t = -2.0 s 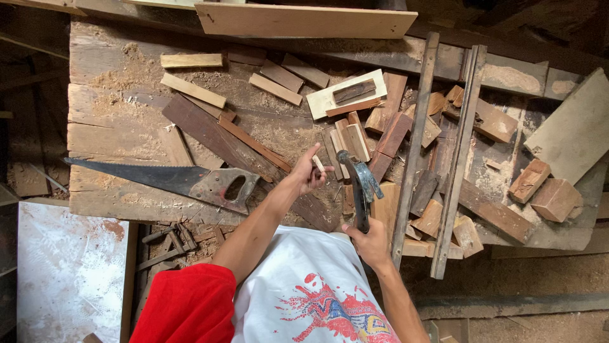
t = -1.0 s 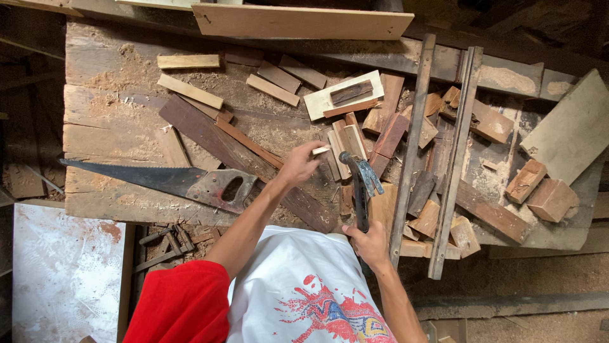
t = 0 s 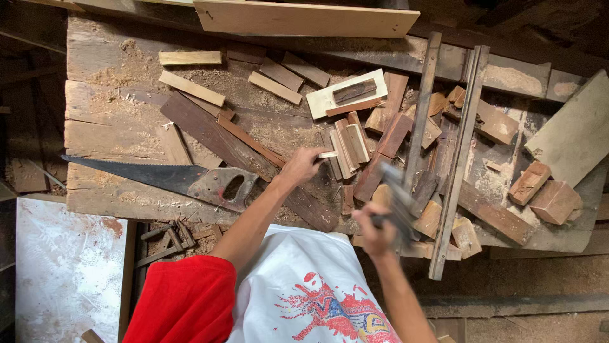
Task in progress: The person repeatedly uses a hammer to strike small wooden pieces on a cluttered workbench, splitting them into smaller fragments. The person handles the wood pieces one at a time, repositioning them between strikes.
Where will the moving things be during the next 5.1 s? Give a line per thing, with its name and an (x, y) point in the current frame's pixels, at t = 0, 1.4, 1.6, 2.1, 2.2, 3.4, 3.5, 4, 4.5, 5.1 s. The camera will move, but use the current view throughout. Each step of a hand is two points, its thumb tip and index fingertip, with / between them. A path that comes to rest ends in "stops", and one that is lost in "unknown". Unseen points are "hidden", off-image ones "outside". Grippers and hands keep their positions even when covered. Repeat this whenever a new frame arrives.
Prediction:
claw hammer: (393, 202) (423, 201) (371, 189) (379, 190) (344, 191) (367, 189) (378, 187) (390, 193) (377, 196) (378, 205)
short pale wood slat: (326, 156) (329, 159) (328, 161) (329, 162) (327, 170) (336, 167) (328, 163) (330, 162) (340, 151) (350, 154)
left hand: (319, 163)/(331, 154) (319, 166)/(331, 153) (322, 168)/(334, 157) (320, 168)/(334, 155) (327, 170)/(334, 171) (323, 170)/(330, 158) (317, 171)/(329, 159) (317, 170)/(328, 156) (342, 161)/(337, 152) (351, 147)/(337, 159)
right hand: (356, 212)/(362, 216) (365, 227)/(374, 237) (352, 218)/(357, 226) (354, 215)/(359, 223) (343, 230)/(348, 230) (355, 228)/(355, 225) (358, 227)/(362, 231) (356, 218)/(366, 228) (363, 235)/(364, 243) (361, 242)/(369, 251)

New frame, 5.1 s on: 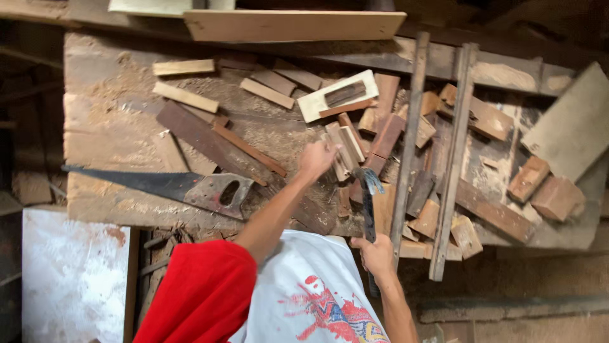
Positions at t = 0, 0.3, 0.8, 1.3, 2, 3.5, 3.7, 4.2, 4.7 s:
claw hammer: (368, 202) (355, 196) (330, 197) (357, 200) (363, 185) (395, 174) (335, 181) (334, 184) (332, 186)
short pale wood slat: (337, 152) (320, 153) (320, 153) (320, 153) hidden hidden hidden hidden hidden
pale tan wood slat: (186, 96) (186, 96) (230, 110) (278, 161) (313, 152) (310, 156) (312, 155) (307, 157) (303, 162)
left hand: (339, 146)/(327, 159) (246, 133)/(236, 110) (248, 136)/(244, 132) (292, 168)/(275, 137) (316, 155)/(324, 148) (309, 161)/(320, 149) stops
right hand: (354, 241)/(362, 249) (344, 235)/(351, 242) (326, 235)/(334, 242) (342, 239)/(348, 246) (371, 219)/(349, 230) (388, 218)/(361, 226) (346, 197)/(344, 223) (347, 197)/(340, 225) (349, 199)/(341, 227)

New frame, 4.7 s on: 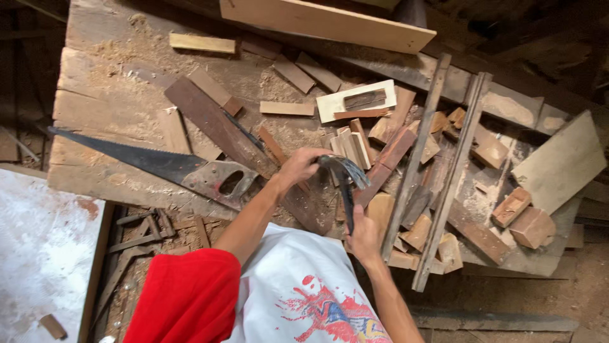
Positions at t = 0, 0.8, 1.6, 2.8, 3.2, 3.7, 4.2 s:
claw hammer: (344, 189) (380, 202) (374, 188) (359, 199) (350, 200) (372, 192) (401, 183)
pale tan wood slat: (321, 161) (328, 160) (333, 158) (336, 166) stops
yellowish wood slat: (287, 109) (287, 109) (287, 109) (333, 147) (337, 158) (328, 157) (328, 157)
left hand: (322, 165)/(335, 154) (319, 164)/(332, 155) (320, 166)/(330, 155) (317, 150)/(317, 139) (323, 167)/(328, 154) (321, 159)/(323, 157) (329, 162)/(323, 160)
right hand: (361, 203)/(347, 230) (386, 226)/(370, 226) (378, 213)/(365, 238) (367, 221)/(352, 244) (359, 224)/(345, 248) (378, 225)/(359, 234) (386, 232)/(364, 237)

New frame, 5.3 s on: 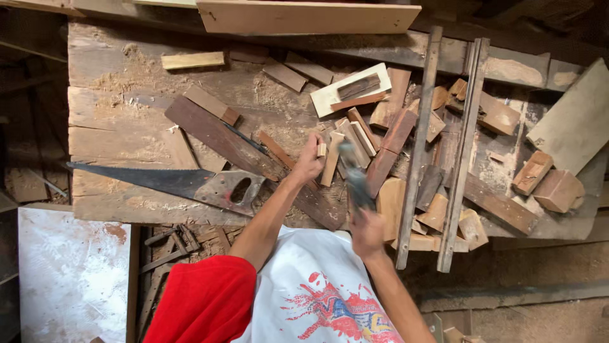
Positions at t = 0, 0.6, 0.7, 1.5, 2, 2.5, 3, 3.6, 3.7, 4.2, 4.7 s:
claw hammer: (358, 186) (391, 178) (380, 180) (371, 174) (357, 171) (359, 179) (348, 176) (377, 177) (357, 183) (335, 186) (347, 182)
yellowish wood slat: (321, 151) (315, 162) (316, 164) (312, 147) (316, 153) (320, 156) (320, 163) (320, 162) (319, 161) (312, 166) (316, 161)
left hand: (322, 153)/(321, 144) (320, 138)/(315, 131) (317, 140)/(310, 133) (322, 148)/(326, 149) (325, 156)/(326, 152) (323, 161)/(327, 152) (320, 162)/(327, 152) (323, 162)/(328, 151) (322, 164)/(327, 154) (313, 166)/(326, 153) (318, 164)/(325, 152)
right hand: (363, 202)/(353, 215) (394, 205)/(376, 226) (383, 208)/(371, 230) (377, 212)/(367, 230) (358, 209)/(353, 230) (356, 209)/(354, 214) (355, 201)/(352, 224) (374, 215)/(360, 228) (351, 218)/(348, 218) (344, 208)/(349, 225) (351, 216)/(351, 229)

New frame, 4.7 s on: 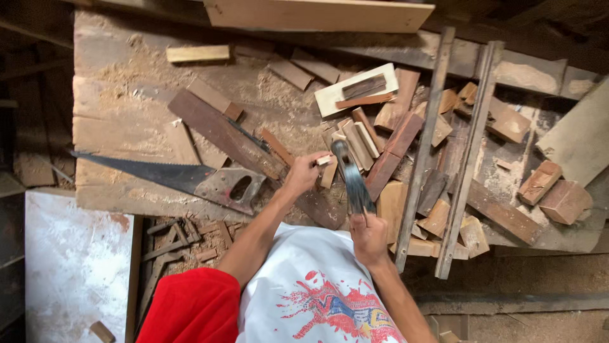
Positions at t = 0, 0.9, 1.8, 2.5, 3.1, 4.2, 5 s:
yellowish wood slat: (323, 161) (321, 164) (332, 124) stops
light brown wood slat: (215, 99) (215, 99) (215, 99) (261, 105) (322, 149) (327, 158) (328, 154)
left hand: (325, 164)/(332, 152) (318, 164)/(331, 151) (278, 129)/(269, 110) (293, 115)/(256, 105) (331, 156)/(329, 146) stops
right hand: (356, 217)/(355, 231) (356, 216)/(354, 216) (367, 206)/(361, 229) (359, 203)/(355, 226) (368, 206)/(363, 229) (353, 213)/(350, 212) (353, 214)/(354, 228)

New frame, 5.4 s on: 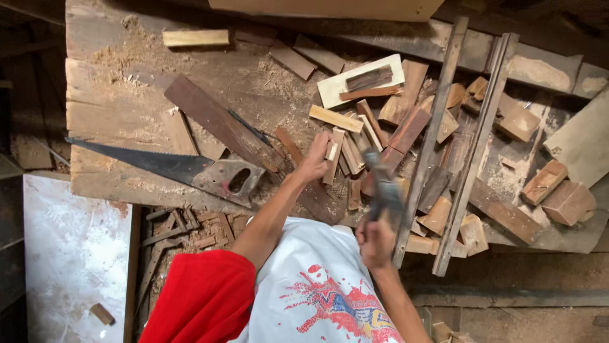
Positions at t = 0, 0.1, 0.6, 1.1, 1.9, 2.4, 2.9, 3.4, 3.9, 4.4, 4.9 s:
claw hammer: (382, 191) (346, 182) (376, 165) (367, 179) (367, 175) (377, 167) (364, 180) (365, 182) (353, 174) (333, 156) (321, 165)
light brown wood slat: (330, 152) (331, 152) (331, 154) (326, 154) (327, 154) (314, 161) (325, 159) stops
long reddish wood strip: (300, 159) (300, 159) (300, 159) (300, 159) (300, 159) (300, 159) (296, 166) (272, 157) (311, 134) (301, 149) (301, 145)
left hand: (327, 159)/(334, 145) (328, 157)/(336, 143) (333, 154)/(332, 147) (331, 155)/(334, 144) (330, 151)/(330, 147) (328, 148)/(311, 134) (295, 155)/(299, 138) (281, 147)/(287, 144) (302, 152)/(306, 165) (297, 167)/(300, 181) (296, 168)/(299, 176)
right hand: (374, 220)/(363, 230) (352, 211)/(353, 228) (369, 203)/(360, 219) (363, 205)/(355, 216) (370, 199)/(362, 215) (379, 197)/(366, 218) (367, 209)/(359, 231) (369, 211)/(361, 233) (358, 198)/(354, 219) (342, 177)/(340, 198) (333, 181)/(340, 198)

